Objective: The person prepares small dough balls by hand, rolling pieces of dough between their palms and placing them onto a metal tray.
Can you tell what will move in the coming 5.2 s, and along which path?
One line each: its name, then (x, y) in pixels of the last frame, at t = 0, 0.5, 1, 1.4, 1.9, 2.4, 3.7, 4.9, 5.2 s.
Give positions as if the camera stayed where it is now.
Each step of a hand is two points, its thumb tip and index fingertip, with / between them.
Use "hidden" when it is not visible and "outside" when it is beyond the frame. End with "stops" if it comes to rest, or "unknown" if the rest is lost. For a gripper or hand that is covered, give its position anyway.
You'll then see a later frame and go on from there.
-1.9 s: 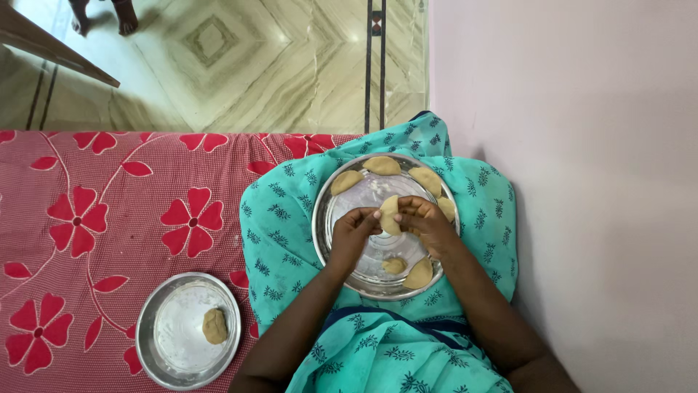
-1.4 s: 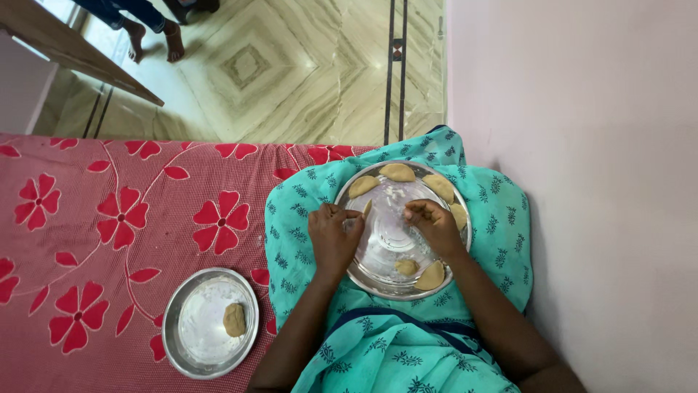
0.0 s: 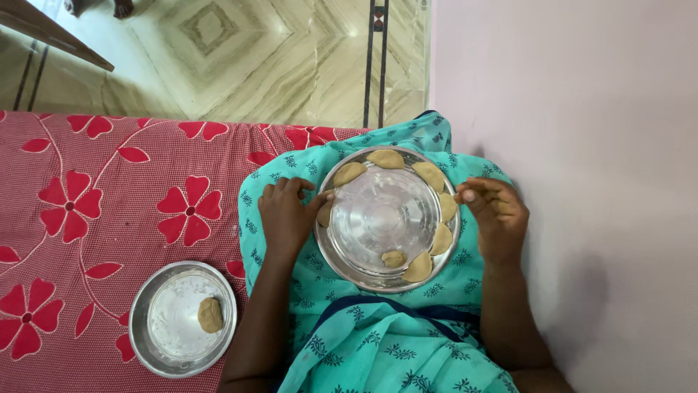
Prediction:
half-moon dough piece: (325, 212) (316, 223) stops
small dough piece: (393, 259) (387, 257) (394, 226) (392, 229) (384, 229) (360, 216) (360, 222) stops
left hand: (329, 196)/(309, 191) (380, 213)/(372, 214) (396, 235)/(392, 214) (389, 236)/(393, 219) (391, 239)/(393, 225) (372, 223)/(368, 208) (374, 220)/(381, 211) (368, 216)/(375, 209) (358, 216)/(357, 245)
right hand: (468, 193)/(470, 181) (388, 265)/(378, 249) (401, 218)/(395, 212) (399, 227)/(393, 215) (403, 228)/(401, 221) (407, 223)/(401, 219) (414, 210)/(408, 205) (410, 209)/(405, 203) (429, 197)/(430, 231)

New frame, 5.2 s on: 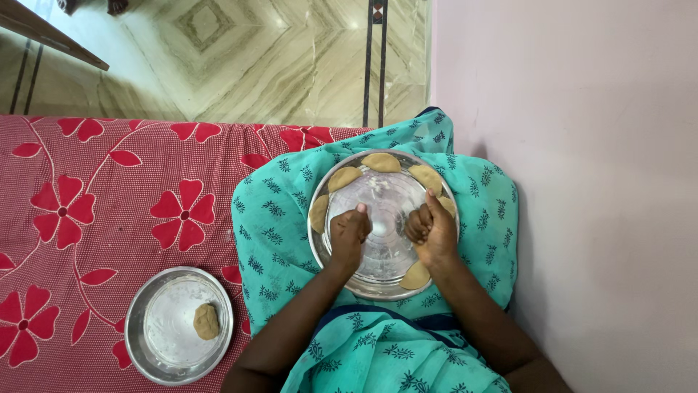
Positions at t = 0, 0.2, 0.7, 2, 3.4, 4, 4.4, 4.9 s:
left hand: (360, 206)/(357, 235) (364, 214)/(360, 241) (369, 199)/(376, 201) (369, 204)/(378, 199) (368, 204)/(378, 220) (375, 209)/(370, 192) (374, 210)/(379, 199) (365, 205)/(370, 221)
right hand: (433, 192)/(432, 226) (426, 200)/(430, 233) (414, 197)/(407, 196) (412, 199)/(407, 197) (436, 186)/(431, 216) (410, 199)/(403, 187) (409, 200)/(406, 198) (432, 189)/(428, 214)

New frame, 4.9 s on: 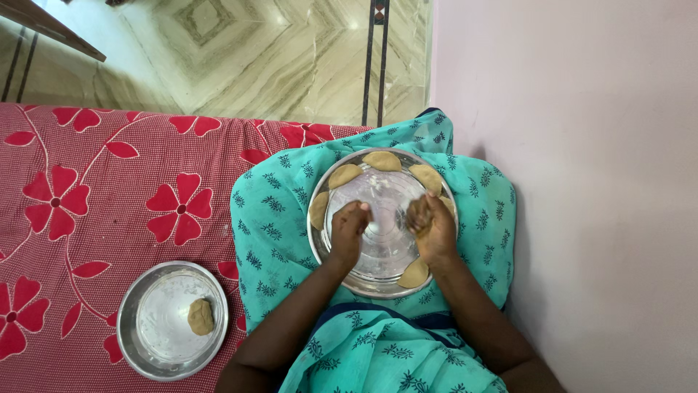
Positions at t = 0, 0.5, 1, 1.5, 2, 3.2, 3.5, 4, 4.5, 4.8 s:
left hand: (365, 205)/(369, 220) (370, 199)/(378, 202) (360, 210)/(361, 237) (375, 208)/(377, 202) (363, 205)/(372, 231) (365, 205)/(370, 232) (373, 208)/(373, 195) (375, 207)/(383, 205) (356, 207)/(360, 233) (379, 210)/(381, 195)
right hand: (433, 190)/(428, 215) (411, 200)/(405, 197) (439, 196)/(441, 226) (414, 198)/(408, 189) (435, 192)/(432, 220) (446, 188)/(441, 222) (416, 194)/(410, 198) (416, 198)/(407, 197) (435, 195)/(438, 225) (414, 199)/(407, 183)

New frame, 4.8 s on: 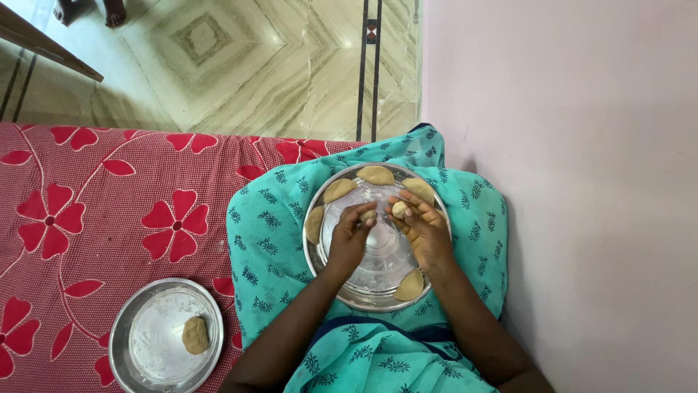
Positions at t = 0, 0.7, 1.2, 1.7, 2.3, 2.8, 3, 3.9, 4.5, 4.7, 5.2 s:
small dough piece: (368, 216) (366, 225) (364, 223) (364, 211) (375, 228) (380, 229) (380, 232) (382, 233) (381, 226) (383, 224) (384, 231)
small dough piece: (400, 210) (403, 225) (401, 220) (389, 247) (383, 250) stops
left hand: (374, 219)/(376, 205) (373, 226)/(379, 221) (373, 226)/(375, 215) (366, 214)/(368, 205) (380, 230)/(380, 226) (378, 224)/(379, 223) (378, 225)/(379, 223) (375, 228)/(376, 226) (373, 225)/(374, 222) (378, 225)/(376, 206) (378, 227)/(376, 226)
right hand: (408, 209)/(401, 193) (402, 219)/(397, 218) (397, 221)/(393, 211) (387, 237)/(387, 234) (388, 235)/(384, 220) (388, 231)/(384, 223) (385, 233)/(381, 226) (389, 231)/(386, 226) stops

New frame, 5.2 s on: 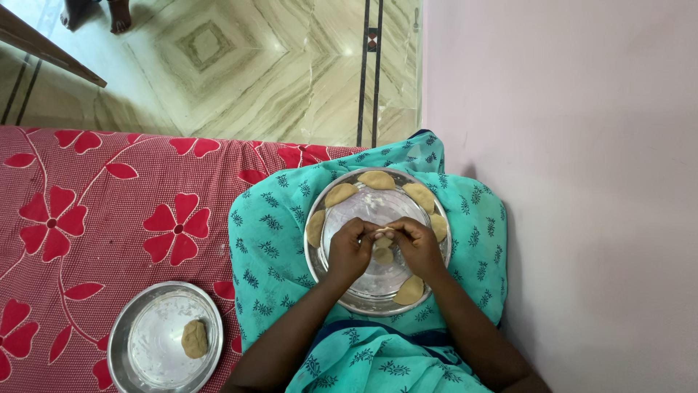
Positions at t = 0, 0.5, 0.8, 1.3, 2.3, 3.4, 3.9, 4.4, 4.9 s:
left hand: (378, 233)/(376, 232) (376, 229)/(378, 224) (379, 228)/(382, 222) (376, 233)/(375, 232) (383, 237)/(374, 210) (375, 224)/(379, 224) stops

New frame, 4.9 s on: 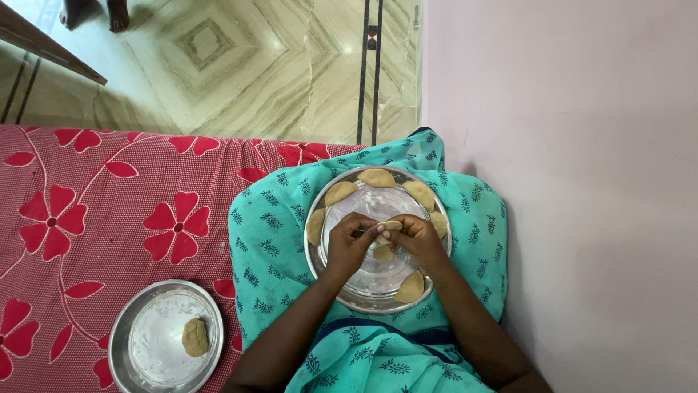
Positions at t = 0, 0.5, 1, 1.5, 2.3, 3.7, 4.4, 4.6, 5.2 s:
left hand: (380, 228)/(378, 227) (381, 229)/(380, 226) (382, 230)/(380, 227) (381, 231)/(380, 217) (376, 226)/(376, 223) (376, 223)/(376, 210) (384, 229)/(382, 223) stops

